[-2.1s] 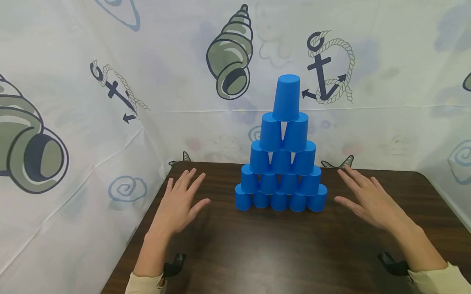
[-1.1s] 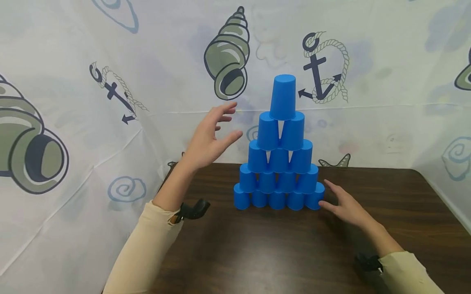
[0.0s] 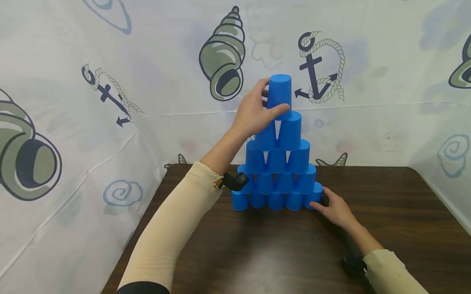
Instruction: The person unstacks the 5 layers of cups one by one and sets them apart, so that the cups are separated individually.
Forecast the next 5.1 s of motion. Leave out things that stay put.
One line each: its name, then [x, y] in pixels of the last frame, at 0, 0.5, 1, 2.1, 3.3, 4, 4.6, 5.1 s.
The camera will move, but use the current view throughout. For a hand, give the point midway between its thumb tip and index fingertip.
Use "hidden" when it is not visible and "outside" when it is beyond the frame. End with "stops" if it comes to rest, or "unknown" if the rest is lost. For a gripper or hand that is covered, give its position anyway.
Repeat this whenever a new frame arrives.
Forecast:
blue plastic cup: [280, 96] [263, 87] [184, 140] [167, 205] [173, 195] stops
left hand: [274, 92] [254, 85] [176, 138] [158, 202] [158, 168] [250, 123] [260, 123] [262, 125]

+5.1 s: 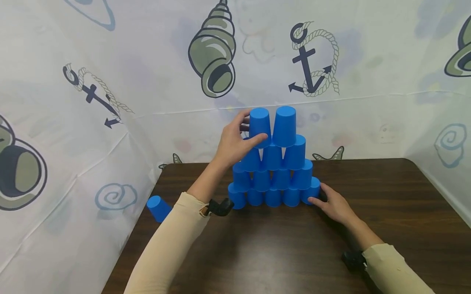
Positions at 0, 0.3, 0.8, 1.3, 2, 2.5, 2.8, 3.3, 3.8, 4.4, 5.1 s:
blue plastic cup: [260, 127] [256, 125] [216, 137] [192, 179] [182, 203] [181, 206] [180, 205] [179, 204] [176, 198] stops
left hand: [255, 122] [249, 122] [209, 134] [185, 175] [177, 197] [173, 199] [171, 199] [169, 199] [170, 190] [210, 148] [277, 119]

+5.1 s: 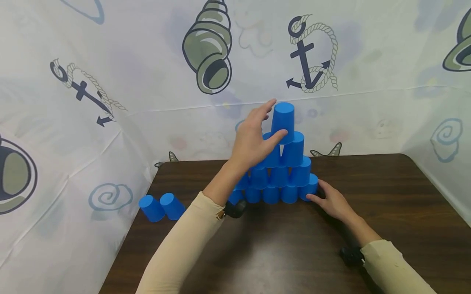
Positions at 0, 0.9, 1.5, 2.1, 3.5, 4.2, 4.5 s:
blue plastic cup: [283, 123] [281, 123] [220, 135] [190, 191] [195, 203] [197, 201] [199, 199]
left hand: [276, 116] [277, 117] [211, 131] [184, 186] [186, 199] [206, 173] [228, 153]

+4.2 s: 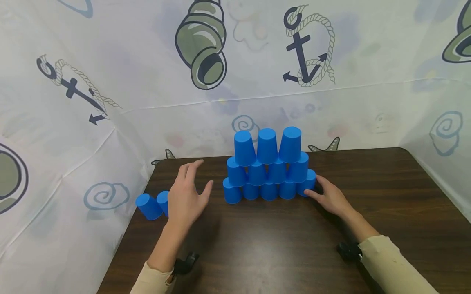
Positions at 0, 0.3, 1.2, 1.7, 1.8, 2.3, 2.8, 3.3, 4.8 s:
blue plastic cup: [244, 148] [244, 148] [245, 148] [215, 145] [204, 148] [195, 181] [201, 186] [208, 193] [208, 195]
left hand: [202, 171] [223, 150] [241, 140] [208, 138] [198, 140] [190, 173] [197, 178] [204, 187] [217, 173]

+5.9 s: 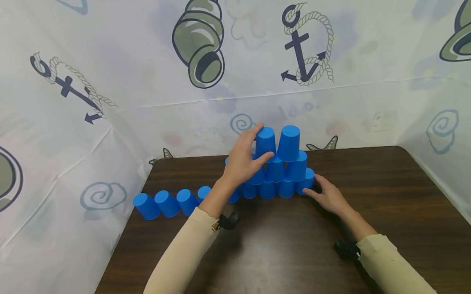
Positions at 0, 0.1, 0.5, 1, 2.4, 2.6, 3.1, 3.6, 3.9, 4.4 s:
blue plastic cup: [266, 144] [266, 143] [265, 144] [238, 155] [140, 227] [138, 228] [140, 227] [137, 223] stops
left hand: [262, 139] [262, 139] [261, 139] [231, 150] [132, 221] [129, 222] [129, 222] [98, 216] [138, 200] [258, 176]

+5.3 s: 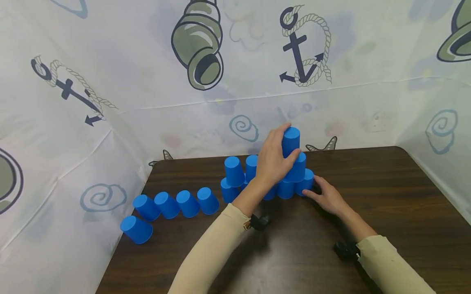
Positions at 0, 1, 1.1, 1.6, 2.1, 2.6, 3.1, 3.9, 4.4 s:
blue plastic cup: [291, 143] [193, 205] [176, 214] [161, 225] stops
left hand: [289, 136] [188, 199] [172, 207] [154, 219] [153, 220] [152, 218] [149, 214] [220, 178] [231, 164]

